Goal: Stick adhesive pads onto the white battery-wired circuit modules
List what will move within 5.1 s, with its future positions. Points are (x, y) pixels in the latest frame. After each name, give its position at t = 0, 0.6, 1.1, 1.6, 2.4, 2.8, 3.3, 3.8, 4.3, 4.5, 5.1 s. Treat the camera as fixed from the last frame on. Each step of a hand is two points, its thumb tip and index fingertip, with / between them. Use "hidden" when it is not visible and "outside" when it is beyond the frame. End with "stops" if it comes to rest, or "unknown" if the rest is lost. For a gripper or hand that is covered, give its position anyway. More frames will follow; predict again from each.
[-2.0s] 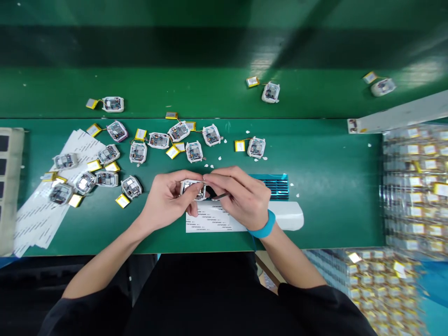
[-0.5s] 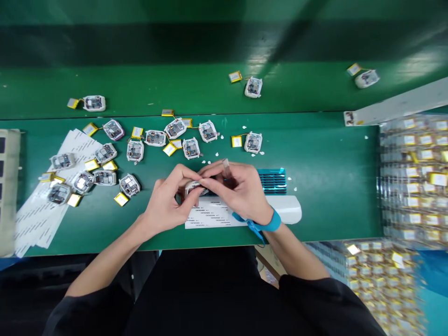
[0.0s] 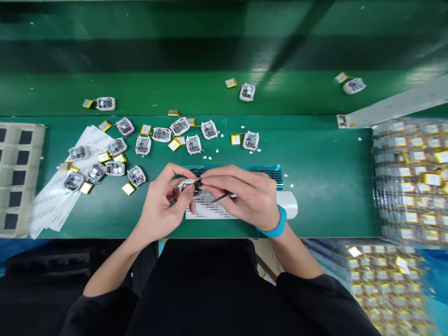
metal tweezers: (220, 198) (213, 226) (242, 217) (264, 209) (283, 192) (253, 182) (246, 181) (222, 181) (203, 189) (225, 177) (222, 179)
white circuit module with wired battery: (192, 189) (193, 199) (205, 208) (213, 208) (209, 198) (210, 199) (206, 197) (176, 196) (178, 193) (174, 192) (185, 150)
left hand: (200, 185)/(194, 181) (203, 194)/(192, 195) (210, 210)/(211, 202) (212, 206)/(224, 202) (215, 199)/(222, 188) (218, 210)/(224, 187) (211, 203)/(217, 185) (175, 197)/(186, 193) (174, 194)/(186, 189) (177, 200)/(191, 198) (184, 150)/(178, 155)
right hand: (206, 183)/(198, 182) (214, 201)/(194, 196) (221, 197)/(214, 206) (254, 203)/(243, 212) (275, 188)/(258, 194) (240, 179)/(229, 191) (229, 179)/(221, 189) (209, 180)/(199, 176) (197, 183)/(183, 178) (211, 172)/(196, 159) (212, 174)/(198, 167)

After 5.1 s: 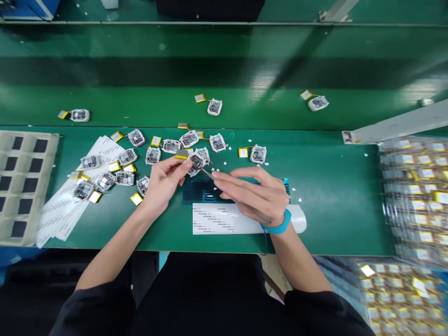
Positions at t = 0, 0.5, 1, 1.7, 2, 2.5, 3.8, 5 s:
metal tweezers: (234, 195) (224, 207) (225, 205) (225, 208) (225, 209) (222, 211) (233, 182) (237, 196)
white circuit module with wired battery: (196, 163) (189, 166) (187, 166) (188, 167) (188, 168) (189, 168) (123, 114) (123, 114)
white circuit module with wired battery: (215, 107) (215, 107) (215, 107) (215, 107) (215, 107) (215, 107) (179, 111) (208, 178)
left hand: (195, 163)/(188, 168) (194, 167)/(185, 172) (191, 168)/(185, 174) (190, 170)/(185, 176) (192, 171)/(185, 176) (192, 171)/(184, 177) (184, 114)/(184, 107) (216, 174)/(222, 173)
right hand: (222, 188)/(212, 183) (209, 198)/(197, 196) (211, 197)/(205, 193) (208, 199)/(201, 195) (209, 199)/(203, 194) (206, 202)/(201, 195) (229, 186)/(216, 170) (222, 180)/(215, 178)

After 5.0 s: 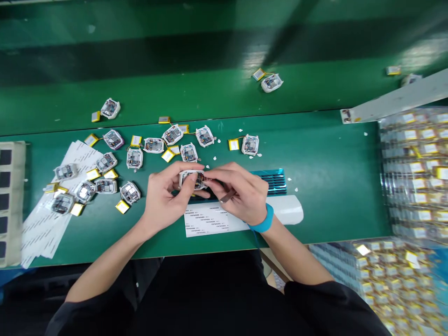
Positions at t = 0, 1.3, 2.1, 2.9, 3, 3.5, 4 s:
metal tweezers: (227, 196) (207, 195) (298, 221) (265, 215) (275, 211) (244, 219) (230, 217)
white circuit module with wired battery: (193, 180) (194, 184) (219, 252) (221, 232) (221, 233) (195, 230) (186, 231)
left hand: (201, 175)/(209, 172) (200, 181)/(196, 181) (219, 246)/(233, 250) (214, 232)/(231, 226) (216, 235)/(232, 232) (204, 234)/(206, 209) (199, 236)/(202, 214)
right hand: (210, 179)/(202, 178) (216, 181)/(197, 174) (303, 211)/(264, 213) (258, 211)/(247, 219) (267, 208)/(253, 214) (230, 215)/(213, 218) (219, 214)/(203, 217)

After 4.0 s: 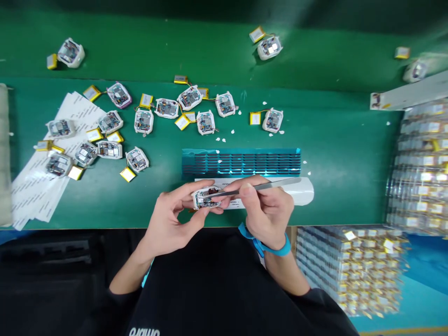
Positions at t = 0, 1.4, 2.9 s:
metal tweezers: (253, 188) (279, 147) (229, 176)
white circuit module with wired battery: (206, 198) (200, 203) (188, 140)
left hand: (213, 208)/(219, 185) (187, 194)/(201, 192) (196, 127)/(184, 135)
right hand: (241, 185)/(221, 187) (248, 135)/(244, 109) (213, 168)/(197, 162)

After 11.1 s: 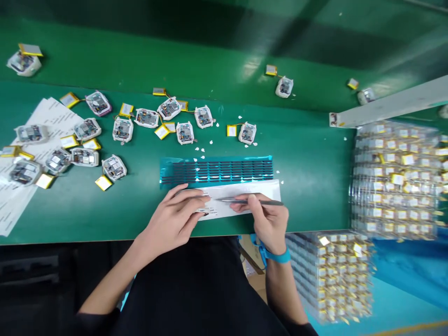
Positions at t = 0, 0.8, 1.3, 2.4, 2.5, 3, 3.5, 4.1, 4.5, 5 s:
metal tweezers: (249, 202) (281, 195) (207, 181) (241, 192) (212, 187) (200, 181) (202, 182) (253, 149) (219, 172) (201, 183)
white circuit module with wired battery: (203, 209) (189, 217) (163, 193) (163, 201) (160, 201) (164, 195) (165, 193) (144, 183) (164, 128) (159, 139)
left hand: (201, 210)/(212, 206) (193, 209)/(200, 207) (170, 205)/(173, 176) (161, 201)/(172, 189) (161, 202)/(171, 195) (165, 195)/(174, 193) (163, 193)/(173, 191) (144, 173)/(154, 164) (164, 128)/(158, 136) (165, 139)/(149, 147)
right hand: (250, 193)/(234, 204) (274, 189)/(259, 196) (201, 174)/(184, 184) (217, 186)/(198, 185) (209, 187)/(193, 185) (195, 184)/(181, 177) (194, 182)/(180, 176) (230, 146)/(224, 127) (209, 166)/(193, 154) (189, 176)/(178, 173)

